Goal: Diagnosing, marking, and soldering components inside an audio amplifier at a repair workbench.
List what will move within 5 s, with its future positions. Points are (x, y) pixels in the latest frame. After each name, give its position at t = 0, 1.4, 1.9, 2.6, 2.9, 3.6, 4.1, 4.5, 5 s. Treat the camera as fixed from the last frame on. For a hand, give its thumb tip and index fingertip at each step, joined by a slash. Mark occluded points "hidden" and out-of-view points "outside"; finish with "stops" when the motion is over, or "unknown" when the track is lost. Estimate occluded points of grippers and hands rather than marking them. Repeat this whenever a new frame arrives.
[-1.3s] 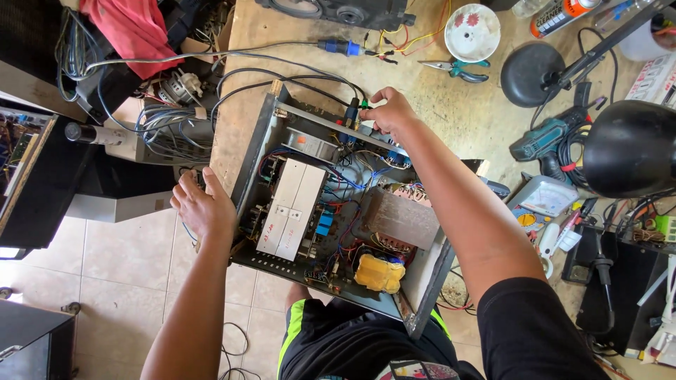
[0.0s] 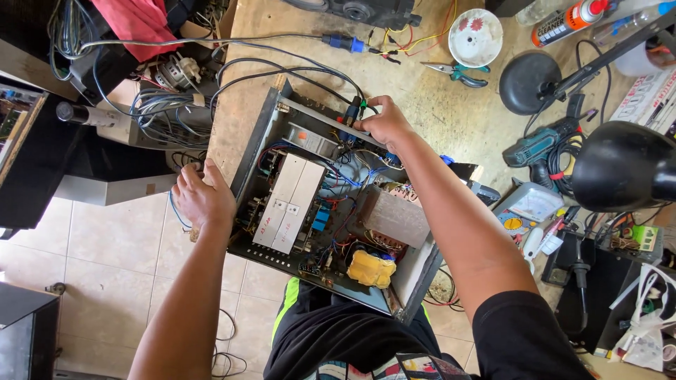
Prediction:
black audio cable with green-taped ends: (317, 70) (320, 73) (319, 76) (326, 73) (321, 73) (330, 71) (328, 75) (332, 74) (336, 77)
left hand: (209, 164)/(199, 171) (209, 165)/(204, 174) (206, 163)/(205, 175) (211, 164)/(209, 176) stops
right hand: (355, 126)/(371, 108) (354, 127)/(371, 113) (372, 113)/(378, 109) (396, 123)/(406, 127) (353, 123)/(370, 128) (385, 77)/(385, 93) (400, 123)/(412, 130) (394, 135)/(395, 142) (396, 92)/(397, 96)

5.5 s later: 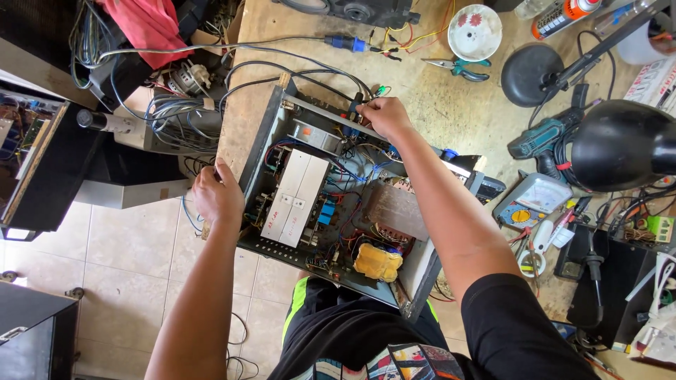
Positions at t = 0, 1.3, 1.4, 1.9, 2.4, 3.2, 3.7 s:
left hand: (218, 163)/(220, 177) (321, 266)/(316, 269) (321, 265)/(319, 268) (316, 267)/(315, 268) (319, 268)/(320, 271) (316, 269)/(318, 268) (315, 271)/(317, 268)
right hand: (360, 109)/(364, 117) (362, 106)/(372, 111) (360, 109)/(369, 115) (350, 121)/(363, 123) (423, 107)/(417, 115) (391, 119)/(393, 128) (359, 119)/(362, 126)

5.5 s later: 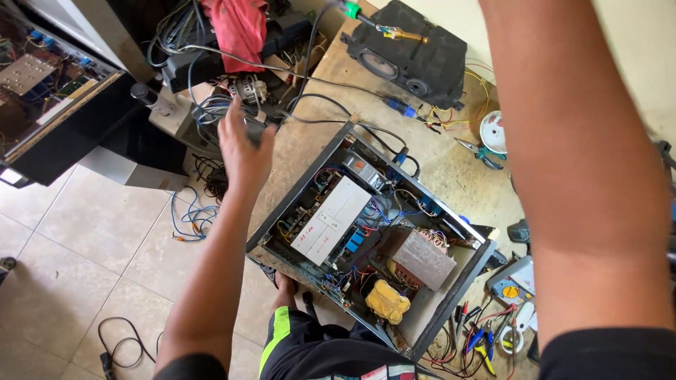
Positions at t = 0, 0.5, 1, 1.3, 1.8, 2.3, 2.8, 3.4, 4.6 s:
open black audio amplifier: (370, 240) (370, 240) (370, 240) (370, 240) (370, 228) (374, 217) (395, 181) (374, 204) (374, 204)
black audio cable with green-taped ends: hidden (196, 132) (165, 333) (220, 320) (221, 297) (230, 293) (258, 268) (259, 286) (307, 268)
left hand: (273, 131)/(235, 99) (102, 45)/(131, 47) (172, 256)/(215, 239) (213, 279)/(225, 243) (220, 259)/(248, 236) (230, 254)/(253, 231) (262, 225)/(282, 203) (270, 239)/(279, 229) (273, 254)/(275, 251)

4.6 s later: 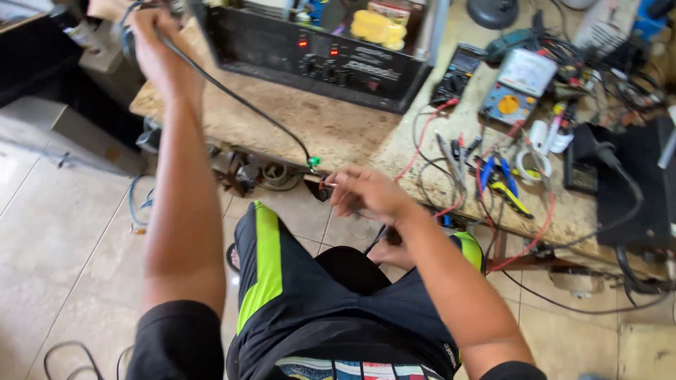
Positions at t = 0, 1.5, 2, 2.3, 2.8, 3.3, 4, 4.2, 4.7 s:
black audio cable with green-taped ends: (235, 95) (290, 122) (286, 123) (287, 128) (285, 126) (278, 126) (283, 122) (283, 123) (298, 119)
small gold jack plug: hidden (420, 125) (398, 137) (397, 145) (410, 145) (390, 142) (396, 140) stops
left hand: (159, 19)/(165, 22) (409, 136)/(408, 138) (393, 153)/(388, 152) (390, 156)/(387, 153) (403, 166)/(406, 148) (384, 156)/(384, 152) (390, 159)/(381, 162) (391, 159)/(384, 161) (396, 157)/(389, 159)
right hand: (337, 178)/(328, 186) (429, 152)/(425, 145) (413, 147)/(414, 141) (463, 165)/(462, 154) (469, 181)/(476, 172) (439, 172)/(442, 162) (615, 179)/(617, 181) (620, 178)/(616, 180) (624, 174)/(616, 175)

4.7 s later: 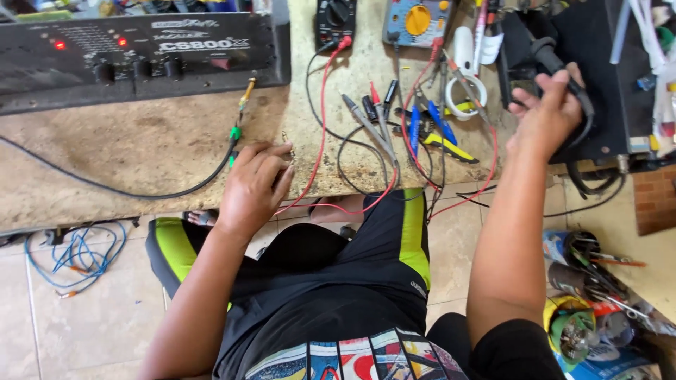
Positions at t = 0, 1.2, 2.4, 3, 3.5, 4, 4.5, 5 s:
black audio cable with green-taped ends: (116, 190) (104, 195) stops
black soldering iron: (555, 69) (360, 177) (360, 173) (359, 173) (361, 172) (360, 172) (361, 171) (371, 165)
right hand: (564, 77)/(554, 74) (362, 178)/(363, 171) (355, 173)/(359, 167) (355, 173)/(358, 170) (358, 173)/(361, 169) (360, 176)/(363, 170) (360, 174)/(363, 166) (373, 168)/(374, 160)

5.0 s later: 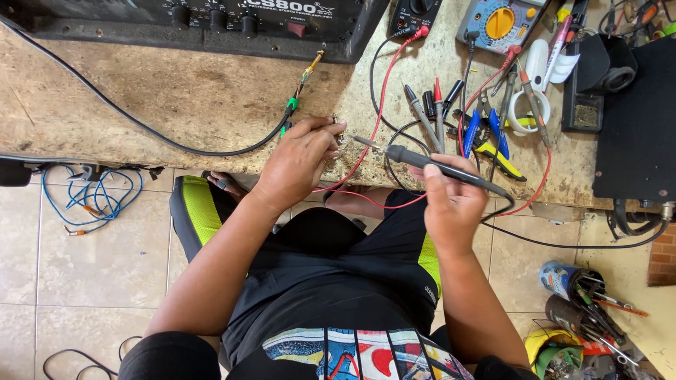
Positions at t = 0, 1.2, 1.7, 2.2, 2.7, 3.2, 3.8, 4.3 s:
black audio cable with green-taped ends: (162, 138) (168, 141) (161, 139) (162, 144) (154, 146) (120, 130) stops
black soldering iron: (428, 163) (636, 114) (629, 106) stops
grey multimeter probe with red tip and red lead: (533, 104) (533, 104) (533, 104) (511, 120) outside (347, 254) (422, 184) (400, 140)
dark multimeter probe with black lead: (508, 97) hidden hidden (482, 118) (628, 192) (342, 244) (206, 169) (295, 130)
left hand: (341, 152)/(332, 150) (307, 133)/(287, 114) (290, 153)/(299, 126) (282, 157)/(301, 135) (279, 161)/(302, 134) (323, 214)/(322, 191) (231, 159)/(225, 149) (323, 131)/(313, 125)
right hand: (428, 166)/(431, 159) (637, 125)/(647, 121) (518, 129)/(540, 114) (487, 134)/(501, 134) (628, 240)/(620, 237) (339, 278)/(347, 269) (411, 198)/(417, 175) (387, 131)/(386, 115)

